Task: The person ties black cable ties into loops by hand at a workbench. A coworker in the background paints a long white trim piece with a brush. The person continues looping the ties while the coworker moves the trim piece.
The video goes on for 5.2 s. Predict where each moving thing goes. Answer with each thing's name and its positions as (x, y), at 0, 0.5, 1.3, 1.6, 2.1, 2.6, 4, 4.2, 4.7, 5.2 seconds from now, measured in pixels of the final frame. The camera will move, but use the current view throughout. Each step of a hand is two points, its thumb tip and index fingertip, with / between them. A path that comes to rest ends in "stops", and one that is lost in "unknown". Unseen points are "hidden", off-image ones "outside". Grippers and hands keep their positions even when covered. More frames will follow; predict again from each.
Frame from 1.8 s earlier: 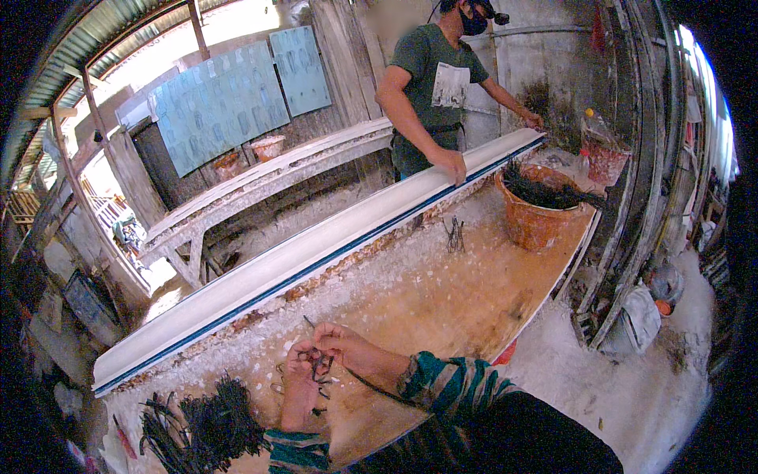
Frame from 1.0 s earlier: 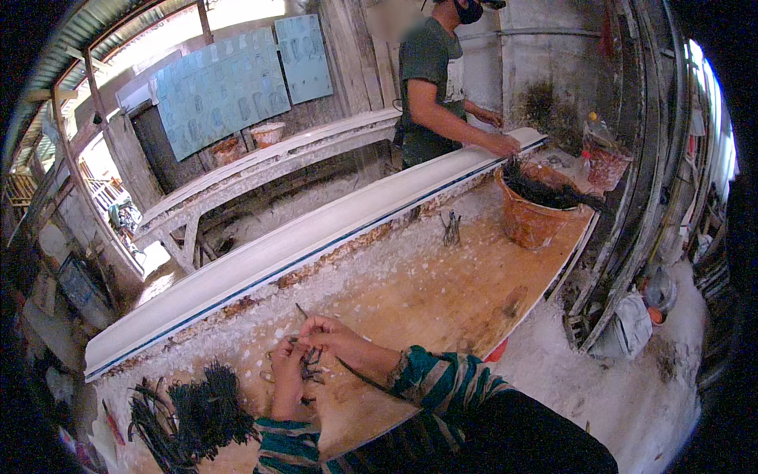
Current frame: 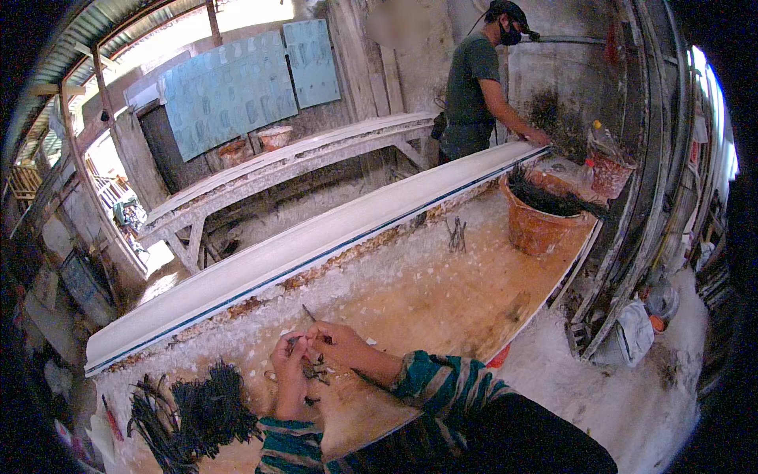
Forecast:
long black strip: (353, 369) (351, 367) (340, 356) (339, 354) (346, 361) (343, 360) (343, 365) (342, 367) (341, 362) (348, 358)
knotted black tie loop: (302, 339) (303, 341) (316, 337) (317, 332) (325, 326) (321, 328) (305, 341) (302, 342) (306, 333) (325, 333)
left hand: (304, 339)/(303, 335) (306, 340)/(305, 337) (320, 346)/(313, 334) (312, 347)/(310, 335) (317, 351)/(314, 334) (320, 349)/(316, 335) (288, 341)/(287, 335) (292, 341)/(291, 341) (304, 336)/(304, 342) (332, 347)/(329, 350)
right hand: (309, 343)/(311, 341) (310, 343)/(314, 341) (316, 334)/(323, 336) (322, 322)/(328, 324) (331, 312)/(335, 315) (327, 312)/(331, 315) (318, 351)/(312, 341) (321, 345)/(313, 340) (322, 338)/(316, 331) (328, 331)/(323, 323)

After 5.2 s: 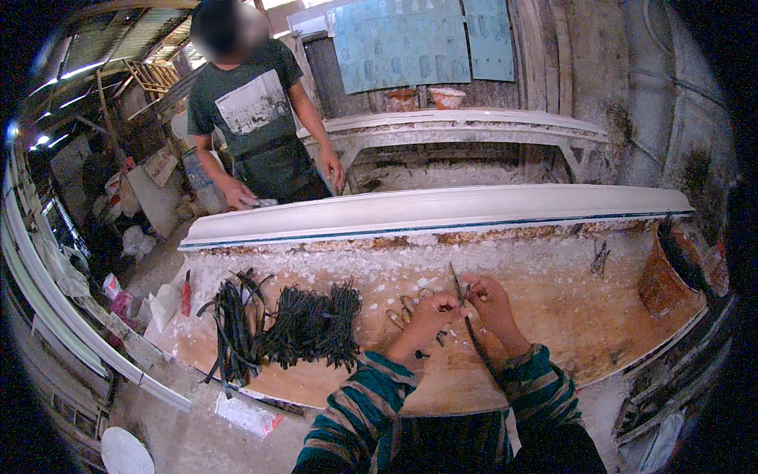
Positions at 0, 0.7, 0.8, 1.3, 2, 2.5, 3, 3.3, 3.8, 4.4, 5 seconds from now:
knotted black tie loop: (463, 296) (475, 304) (477, 303) (442, 285) (442, 288) (477, 299) (442, 285) (429, 300) (454, 285) (476, 297) (430, 294)
left hand: (464, 312)/(459, 314) (473, 329)/(462, 330) (472, 331)/(464, 332) (424, 283)/(421, 285) (431, 293)/(429, 293) (467, 330)/(461, 327) (421, 285)/(423, 285) (418, 283)/(419, 282) (441, 297)/(442, 294) (465, 313)/(462, 316) (415, 282)/(413, 282)
right hand: (466, 295)/(465, 286) (478, 289)/(482, 290) (482, 283)/(480, 281) (466, 295)/(462, 290) (458, 306)/(459, 307) (479, 279)/(481, 271) (466, 289)/(466, 286) (449, 320)/(442, 316) (465, 294)/(466, 293) (486, 283)/(486, 272) (450, 314)/(450, 314)

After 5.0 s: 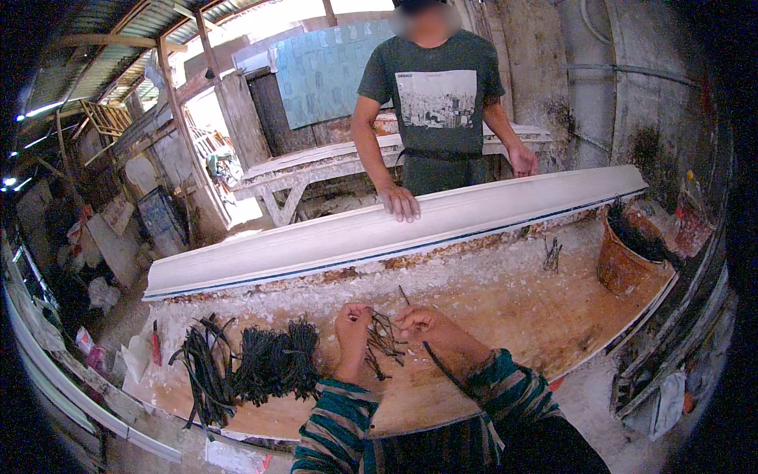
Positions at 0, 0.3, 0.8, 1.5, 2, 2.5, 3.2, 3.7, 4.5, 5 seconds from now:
knotted black tie loop: (383, 319) (385, 325) (400, 316) (429, 317) (424, 313) (383, 323) (397, 332) (427, 319) (388, 316) (388, 329)
left hand: (368, 309)/(366, 310) (376, 310)/(375, 312) (393, 319)/(392, 319) (423, 340)/(421, 340) (415, 327)/(410, 330) (374, 311)/(372, 311) (392, 318)/(389, 316) (420, 340)/(419, 335) (375, 312)/(373, 309) (381, 314)/(379, 316)
right hand: (404, 335)/(404, 334) (400, 349)/(397, 346) (407, 332)/(414, 329) (431, 297)/(427, 293) (434, 298)/(430, 292) (401, 344)/(395, 343) (404, 346)/(399, 342) (425, 307)/(428, 303) (407, 329)/(405, 324) (399, 353)/(392, 348)

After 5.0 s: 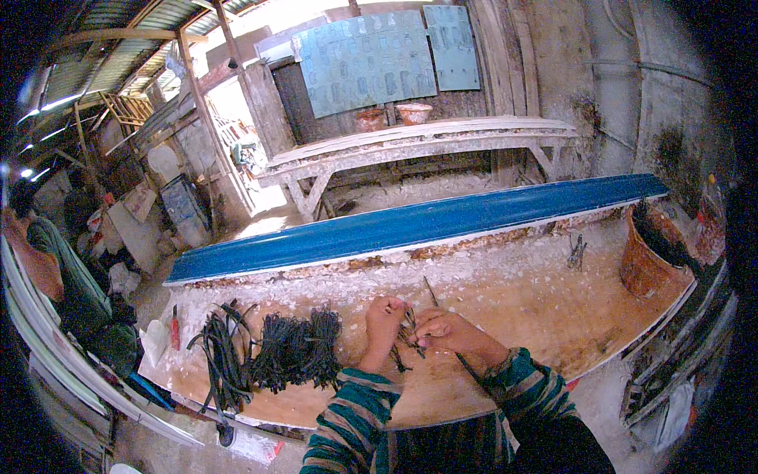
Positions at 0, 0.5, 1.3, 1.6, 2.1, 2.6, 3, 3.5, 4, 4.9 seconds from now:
long black strip: (455, 348) (452, 346) (451, 342) (452, 346) (448, 337) (452, 341) (452, 345) (451, 341) (446, 335) (451, 344)
knotted black tie loop: (411, 320) (419, 324) (455, 314) (456, 307) (441, 298) (402, 317) (406, 323) (411, 324) (436, 308) (451, 313)
left hand: (404, 305)/(402, 307) (418, 313)/(414, 311) (453, 331)/(453, 329) (451, 331)/(452, 333) (424, 311)/(424, 311) (400, 300)/(393, 303) (405, 303)/(398, 303) (410, 303)/(405, 303) (436, 327)/(432, 326) (453, 341)/(452, 340)
right hand: (420, 345)/(414, 339) (423, 338)/(427, 338) (450, 297)/(453, 298) (449, 294)/(447, 282) (456, 290)/(454, 286) (417, 346)/(409, 343) (416, 349)/(412, 344) (418, 348)/(419, 341) (445, 301)/(449, 301) (448, 298)/(441, 292)

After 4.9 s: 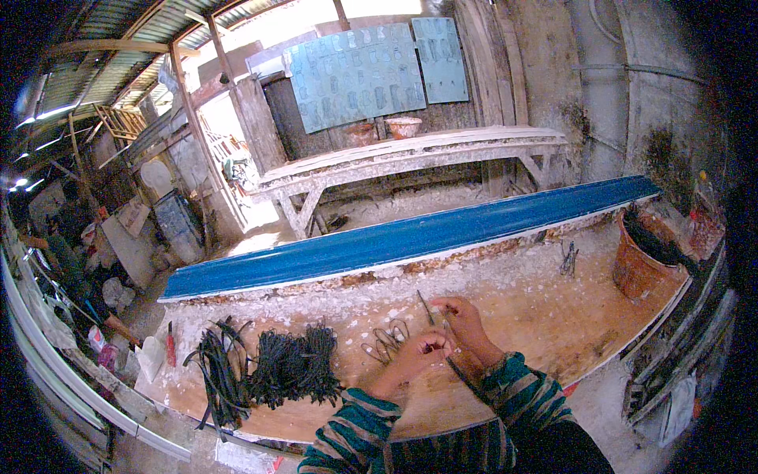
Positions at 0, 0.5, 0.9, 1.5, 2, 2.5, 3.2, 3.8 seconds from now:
long black strip: (447, 355) (442, 343) (442, 348) (444, 348) (428, 310) (429, 309) (432, 325) (427, 323)
knotted black tie loop: (445, 325) (407, 315) (405, 319) (404, 318) (394, 337) hidden hidden hidden
left hand: (448, 352)/(447, 352) (388, 309)/(388, 305) (388, 309)/(388, 309) (384, 307)/(386, 310) (379, 311)/(378, 316) (383, 310)/(381, 316) (384, 316)/(385, 311) (407, 328)/(410, 318)
right hand: (442, 311)/(435, 305) (429, 325)/(433, 320) (425, 326)/(431, 326) (425, 329)/(431, 329) (408, 349)/(414, 348) (412, 346)/(418, 345) (430, 340)/(432, 330) (441, 331)/(436, 323)

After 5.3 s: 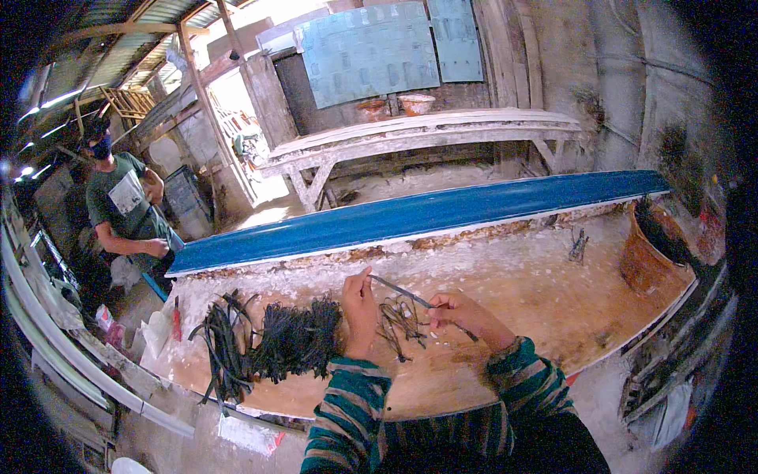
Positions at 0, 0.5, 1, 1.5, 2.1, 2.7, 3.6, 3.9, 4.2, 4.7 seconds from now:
long black strip: (419, 300) (413, 270) (423, 265) (439, 263) (432, 252) (410, 260) (422, 267) (420, 269) (419, 271) (400, 272)
left hand: (368, 279)/(370, 269) (368, 278)/(370, 266) (376, 283)/(384, 277) (386, 284)/(388, 278) (380, 281)/(378, 278) (421, 292)/(422, 293) (427, 303)/(429, 295) (426, 300)/(429, 295) (429, 300)/(428, 303) (421, 295)/(421, 300)
right hand: (432, 314)/(427, 315) (458, 275)/(458, 276) (493, 253)/(488, 257) (514, 245)/(508, 241) (499, 252)/(497, 243) (443, 294)/(442, 293) (433, 301)/(434, 297) (433, 303)/(434, 302) (431, 305)/(434, 307) (430, 306)/(429, 301)

